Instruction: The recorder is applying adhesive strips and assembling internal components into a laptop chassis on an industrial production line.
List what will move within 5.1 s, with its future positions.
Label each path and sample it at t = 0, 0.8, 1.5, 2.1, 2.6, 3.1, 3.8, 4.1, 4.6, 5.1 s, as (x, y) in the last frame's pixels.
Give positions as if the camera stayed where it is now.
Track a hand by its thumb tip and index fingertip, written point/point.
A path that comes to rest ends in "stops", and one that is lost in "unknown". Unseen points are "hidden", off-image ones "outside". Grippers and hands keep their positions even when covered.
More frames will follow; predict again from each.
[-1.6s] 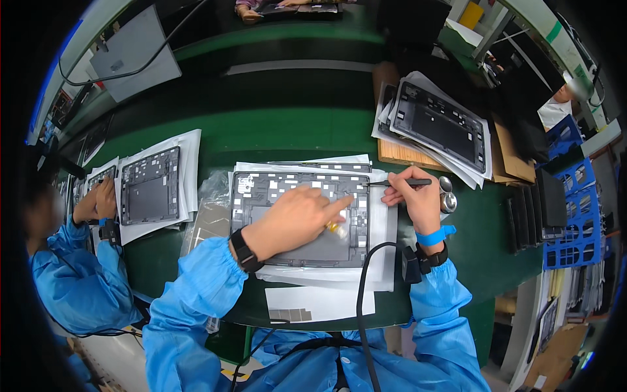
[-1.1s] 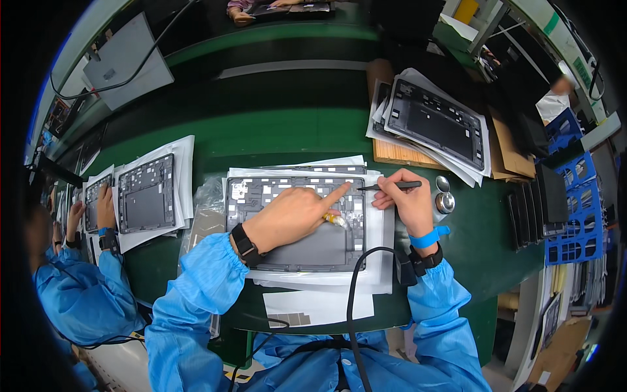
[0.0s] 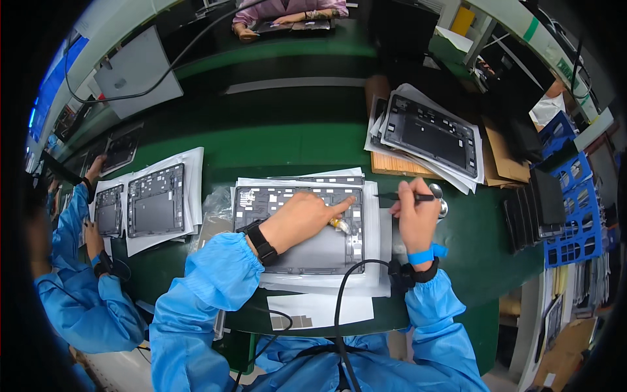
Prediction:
black tweezers: (408, 197) (383, 225) (410, 218) hidden hidden hidden hidden hidden (326, 304) (336, 182)
small yellow tool with white tip: (339, 224) (239, 246) (246, 254) hidden hidden hidden hidden hidden (304, 292) (312, 185)
dark chassis on white foam sheet: (299, 229) (299, 223) (320, 216) (427, 132) (433, 127) stops
left hand: (328, 215)/(353, 197) (235, 250)/(228, 231) (247, 257)/(245, 249) (282, 280)/(286, 255) (277, 285)/(272, 265) (320, 311)/(321, 293) (327, 312)/(327, 298) (323, 299)/(323, 285) (323, 316)/(301, 257) (302, 282)/(303, 259)
right hand: (399, 186)/(399, 200) (360, 230)/(378, 226) (383, 220)/(396, 204) (506, 156)/(508, 146) unknown

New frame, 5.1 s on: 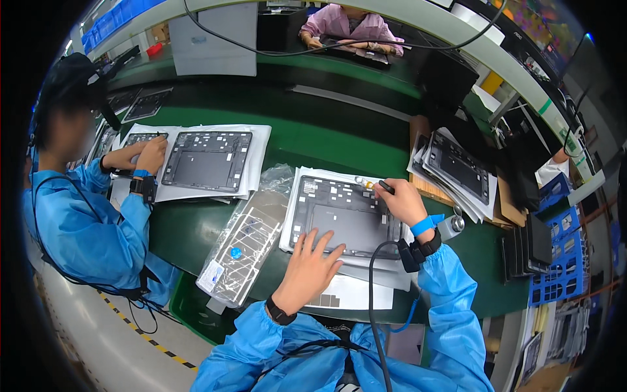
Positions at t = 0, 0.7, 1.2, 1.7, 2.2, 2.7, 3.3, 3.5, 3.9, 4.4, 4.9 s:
black tweezers: (386, 186) (357, 184) (357, 184) (373, 230) (389, 279) (402, 325) (375, 292) (372, 293) (371, 294) (370, 291) (412, 283)
small yellow tool with white tip: (365, 183) (342, 186) (342, 184) (360, 212) (335, 274) (314, 324) (328, 329) stops
left hand: (338, 263)/(345, 242) (336, 257)/(347, 237) (337, 256)/(347, 235) (343, 260)/(342, 234) (331, 294)/(342, 292) (311, 310)/(329, 297) (325, 315)/(344, 295) (328, 320)/(345, 298) (331, 320)/(344, 299) (328, 321)/(344, 299) (330, 316)/(347, 292)
right hand: (376, 188)/(379, 195) (353, 191)/(356, 190) (354, 192)/(356, 189) (369, 232)/(361, 223) (370, 324)/(368, 315) (385, 320)/(387, 320) (362, 290)/(366, 287) (358, 289)/(361, 288) (359, 290)/(362, 289) (358, 287)/(361, 286) (405, 276)/(408, 276)

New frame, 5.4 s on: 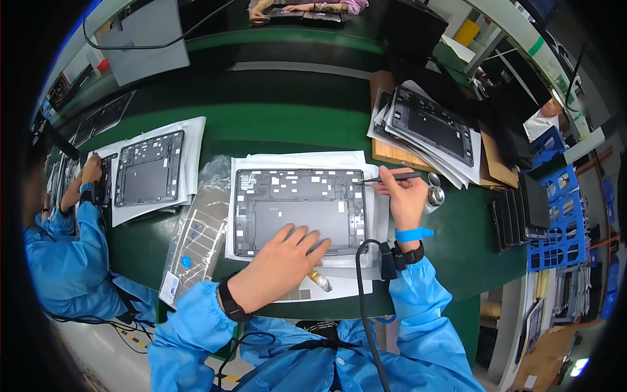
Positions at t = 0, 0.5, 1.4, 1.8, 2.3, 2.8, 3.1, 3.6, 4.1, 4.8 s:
black tweezers: (396, 177) (386, 176) (384, 175) (423, 201) (383, 217) (380, 225) (410, 208) (492, 148) (503, 166) (416, 173)
small yellow tool with white tip: (318, 279) (335, 213) (336, 212) (334, 201) (243, 214) (231, 200) (224, 196) (252, 212) (270, 236) (298, 197)
dark chassis on white foam sheet: (300, 212) (300, 212) (300, 212) (300, 212) (301, 209) (298, 206) (315, 195) (433, 119) (436, 127) (436, 127)
left hand: (313, 263)/(324, 243) (330, 206)/(340, 191) (327, 195)/(352, 178) (336, 211)/(344, 171) (236, 212)/(232, 208) (244, 200)/(246, 200) (242, 191)/(250, 185) (269, 227)/(280, 211) (277, 251)/(298, 258) (304, 252)/(295, 220)
right hand: (384, 170)/(386, 175) (375, 169)/(377, 174) (374, 167)/(376, 174) (416, 192)/(404, 200) (361, 220)/(375, 218) (368, 218)/(373, 214) (391, 203)/(389, 201) (473, 143)/(473, 139) (488, 162)/(483, 159) (357, 188)/(351, 180)

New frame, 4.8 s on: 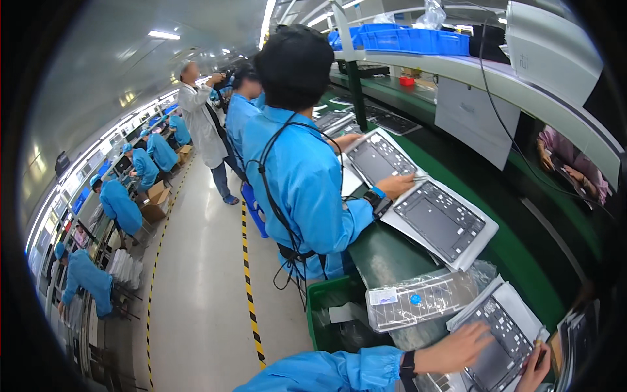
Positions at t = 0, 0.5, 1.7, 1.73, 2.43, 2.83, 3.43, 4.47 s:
black tweezers: (558, 367) (529, 340) hidden hidden hidden outside outside (538, 382)
small yellow tool with white tip: (511, 330) (524, 325) (504, 316) (504, 316) (441, 352) outside outside (456, 376)
left hand: (474, 362)/(492, 340) (461, 349)/(482, 337) unknown
right hand: (535, 351)/(536, 344) (526, 340)/(529, 336) (506, 335)/(509, 329) (506, 334)/(509, 329) outside/(454, 375) outside outside (543, 374)/(537, 378)

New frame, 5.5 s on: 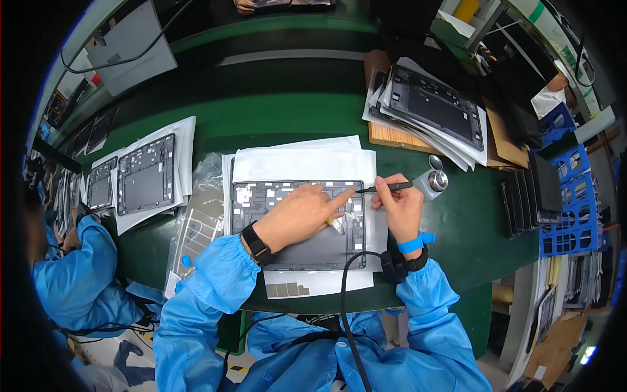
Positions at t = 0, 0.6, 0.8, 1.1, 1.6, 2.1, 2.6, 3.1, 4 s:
black tweezers: (387, 187) (386, 186) (386, 187) (385, 200) (384, 219) (400, 212) hidden hidden hidden
small yellow tool with white tip: (335, 223) (332, 224) (331, 226) (331, 226) (313, 281) (317, 286) (277, 290) (234, 292) (303, 193)
dark chassis on white foam sheet: (299, 225) (299, 225) (299, 225) (299, 225) (300, 222) (312, 217) (319, 186) (438, 106) (445, 108)
left hand: (339, 216)/(350, 191) (337, 213)/(351, 188) (337, 212)/(353, 189) (334, 213)/(352, 190) (316, 272)/(334, 246) (314, 264)/(343, 254) (297, 276)/(302, 257) (254, 282)/(249, 256) (296, 252)/(284, 203)
right hand: (378, 180)/(378, 187) (376, 180)/(377, 187) (378, 181)/(379, 188) (405, 190)/(403, 195) (368, 210)/(375, 210) (383, 209)/(382, 210) (381, 194)/(387, 174) (479, 120)/(476, 121) (303, 217)/(301, 207)

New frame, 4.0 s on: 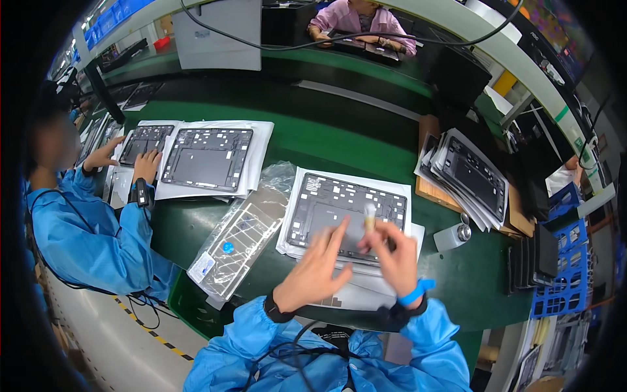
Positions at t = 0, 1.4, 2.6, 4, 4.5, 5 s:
black tweezers: hidden (362, 182) (368, 305) (380, 301) (429, 203) (422, 204)
small yellow tool with white tip: (369, 219) (347, 185) (319, 328) (322, 324) (377, 232) (383, 220)
left hand: (347, 265)/(349, 223) (337, 263)/(338, 238) (320, 321)/(338, 303) (322, 318)/(340, 303) (370, 232)/(368, 232) (375, 218)/(386, 209)
right hand: (365, 237)/(364, 229) (355, 187)/(358, 192) (358, 303)/(361, 300) (373, 297)/(373, 295) (421, 198)/(419, 201) (414, 200)/(412, 202)

